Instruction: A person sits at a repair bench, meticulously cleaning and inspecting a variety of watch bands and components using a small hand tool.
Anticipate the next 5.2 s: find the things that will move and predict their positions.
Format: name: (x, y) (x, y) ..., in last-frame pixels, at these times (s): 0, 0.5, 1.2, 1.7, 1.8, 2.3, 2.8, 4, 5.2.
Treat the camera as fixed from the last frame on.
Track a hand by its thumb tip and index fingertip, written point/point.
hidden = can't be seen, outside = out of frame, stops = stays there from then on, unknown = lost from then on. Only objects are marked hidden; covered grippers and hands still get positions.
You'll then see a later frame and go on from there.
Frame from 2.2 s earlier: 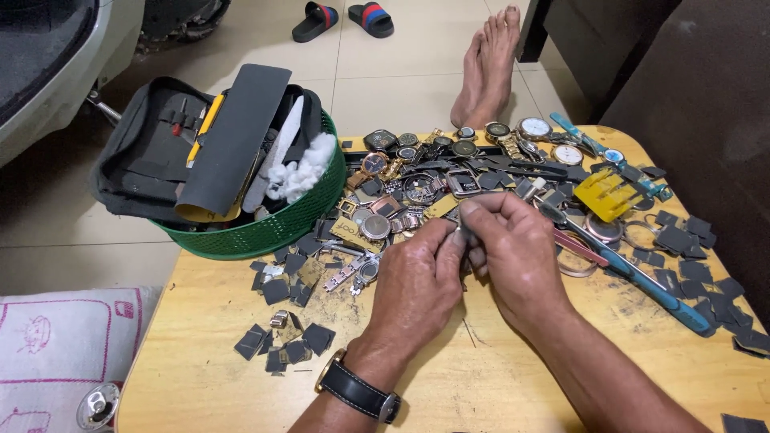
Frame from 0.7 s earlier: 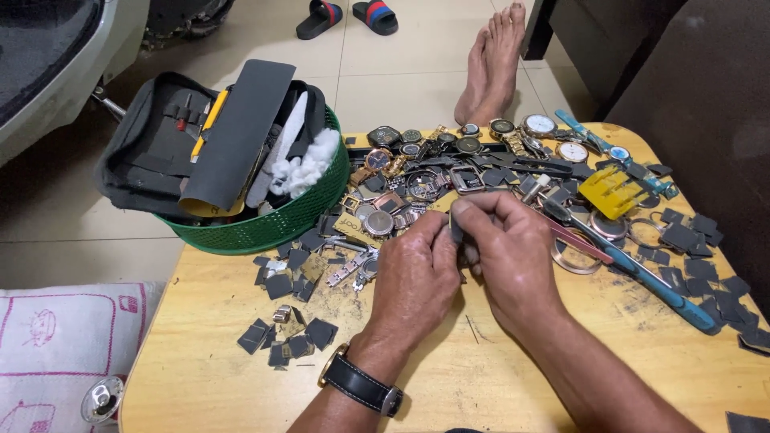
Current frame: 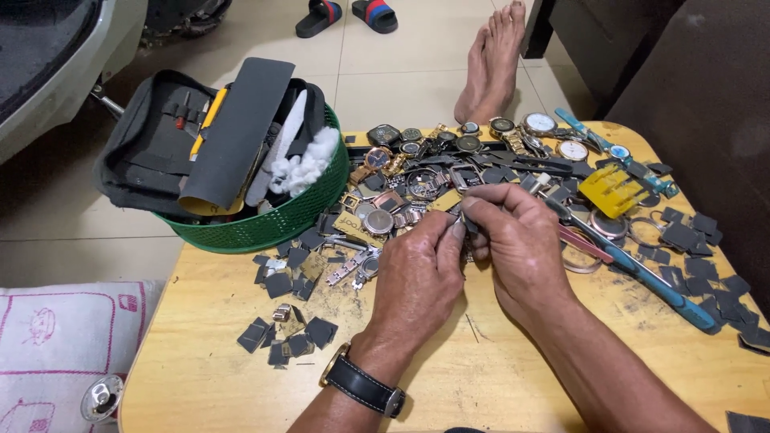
small folded piece of dark sandpaper: (469, 223) (466, 218) (463, 216) (466, 209) (474, 210) (464, 209) (458, 211) (464, 214) (456, 213)
left hand: (451, 227)/(467, 231) (450, 231)/(466, 233) (454, 232)/(470, 234) (443, 222)/(459, 226) (445, 221)/(461, 228) (450, 225)/(466, 230) (451, 228)/(467, 232) (455, 230)/(470, 232) (435, 220)/(450, 230)
right hand: (463, 200)/(466, 193) (462, 199)/(463, 193) (460, 190)/(452, 187) (476, 184)/(467, 182) (484, 186)/(475, 181) (467, 199)/(464, 190) (464, 207)/(460, 187) (463, 203)/(470, 189) (451, 203)/(455, 224)

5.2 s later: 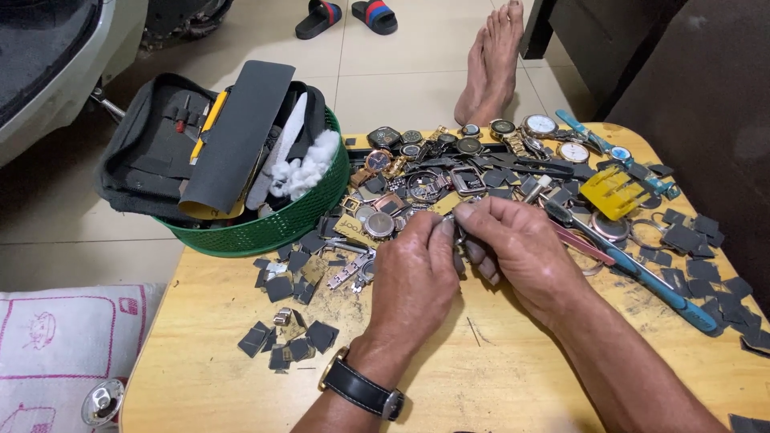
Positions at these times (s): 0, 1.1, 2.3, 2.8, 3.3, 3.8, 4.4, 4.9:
left hand: (438, 224)/(452, 234) (452, 235)/(466, 239) (443, 233)/(458, 228) (445, 231)/(459, 230) stops
right hand: (453, 207)/(457, 229) (467, 209)/(466, 195) (461, 210)/(462, 203) (465, 212)/(467, 206) (463, 213)/(466, 205) (465, 208)/(467, 202) (469, 202)/(468, 194) (466, 200)/(466, 193)

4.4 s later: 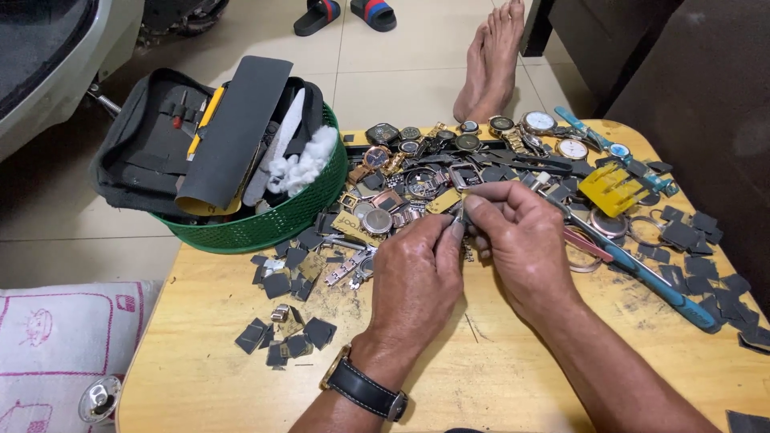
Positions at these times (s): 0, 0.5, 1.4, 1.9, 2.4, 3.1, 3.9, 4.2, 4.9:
left hand: (448, 227)/(458, 224) (450, 225)/(458, 222) (450, 223)/(455, 222) (440, 221)/(453, 229) (442, 222)/(453, 234) (441, 220)/(453, 231) (436, 229)/(459, 241) (439, 232)/(461, 245) (445, 232)/(465, 237)

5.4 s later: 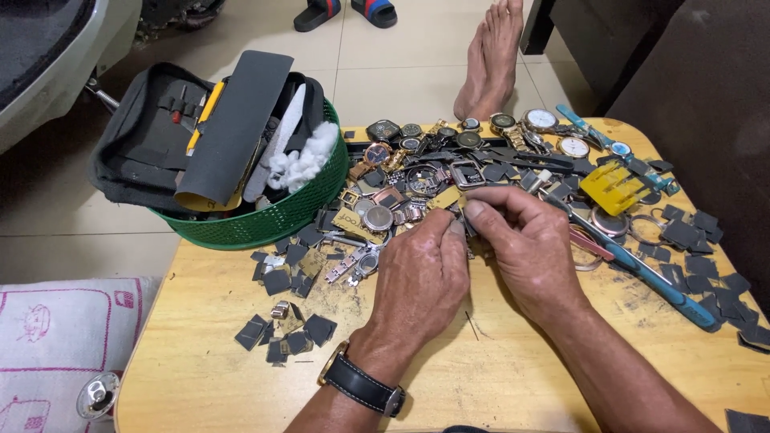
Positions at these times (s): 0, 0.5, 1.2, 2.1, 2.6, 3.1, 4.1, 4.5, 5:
small folded piece of dark sandpaper: (467, 219) (469, 215) (464, 223) (464, 227) (466, 217) (464, 214) (462, 218) (473, 212) (470, 203)
left hand: (444, 228)/(461, 238) (454, 232)/(476, 243) (442, 228)/(462, 234) (440, 233)/(461, 236) (449, 233)/(470, 242) (451, 238)/(469, 246) (437, 224)/(458, 233) stops
right hand: (461, 206)/(459, 195) (469, 201)/(467, 189) (463, 211)/(459, 199) (459, 211)/(457, 201) (467, 202)/(463, 192) (469, 201)/(465, 190) (459, 213)/(457, 191) (477, 207)/(479, 186) (493, 200)/(478, 200)

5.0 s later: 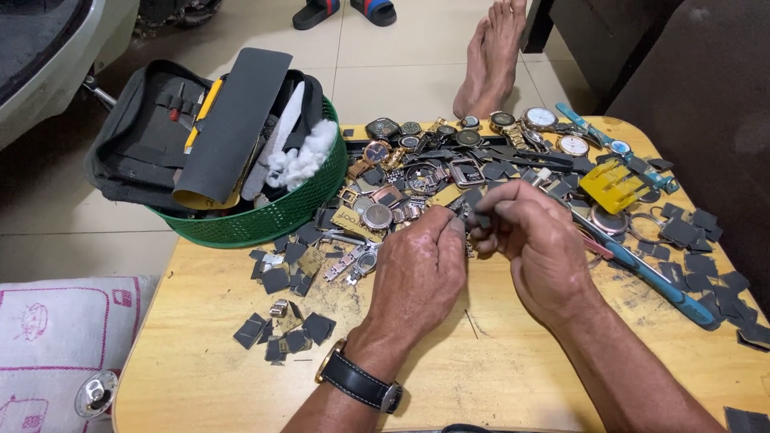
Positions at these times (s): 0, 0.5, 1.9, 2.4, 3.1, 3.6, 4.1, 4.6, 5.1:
left hand: (445, 223)/(463, 236) (443, 225)/(465, 233) (455, 231)/(473, 239) (455, 230)/(466, 235) (451, 220)/(469, 240) (446, 222)/(466, 236) (454, 228)/(472, 238) (456, 225)/(479, 224) (449, 223)/(467, 226)
right hand: (496, 199)/(480, 199) (468, 206)/(467, 197) (466, 197)/(467, 195) (467, 201)/(469, 196) (469, 197)/(464, 195) (469, 201)/(470, 198) (466, 205)/(468, 201) (482, 187)/(478, 186) (474, 197)/(471, 194)

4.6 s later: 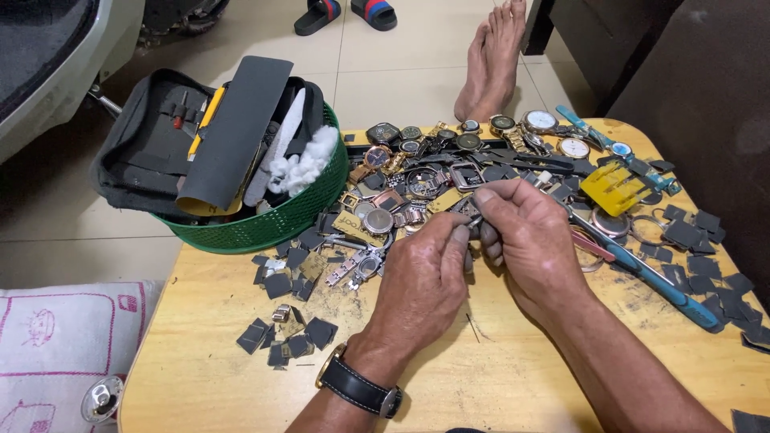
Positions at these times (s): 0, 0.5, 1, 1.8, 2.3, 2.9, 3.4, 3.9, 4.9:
small folded piece of dark sandpaper: (474, 206) (462, 213) (462, 213) (468, 208) (459, 212) (467, 207) (463, 209) (473, 206) (461, 210)
left hand: (455, 230)/(477, 228) (448, 227)/(466, 230) (449, 228)/(467, 232) (452, 228)/(471, 237) (445, 229)/(470, 234) (444, 226)/(468, 233) (461, 231)/(474, 244) (458, 225)/(475, 236) (458, 226)/(474, 237)
right hand: (480, 191)/(476, 190) (472, 202)/(469, 199) (468, 204)/(467, 202) (476, 203)/(473, 200) (463, 210)/(462, 207) (473, 195)/(471, 196) (474, 204)/(473, 202) (479, 193)/(475, 194) (469, 199)/(466, 200)

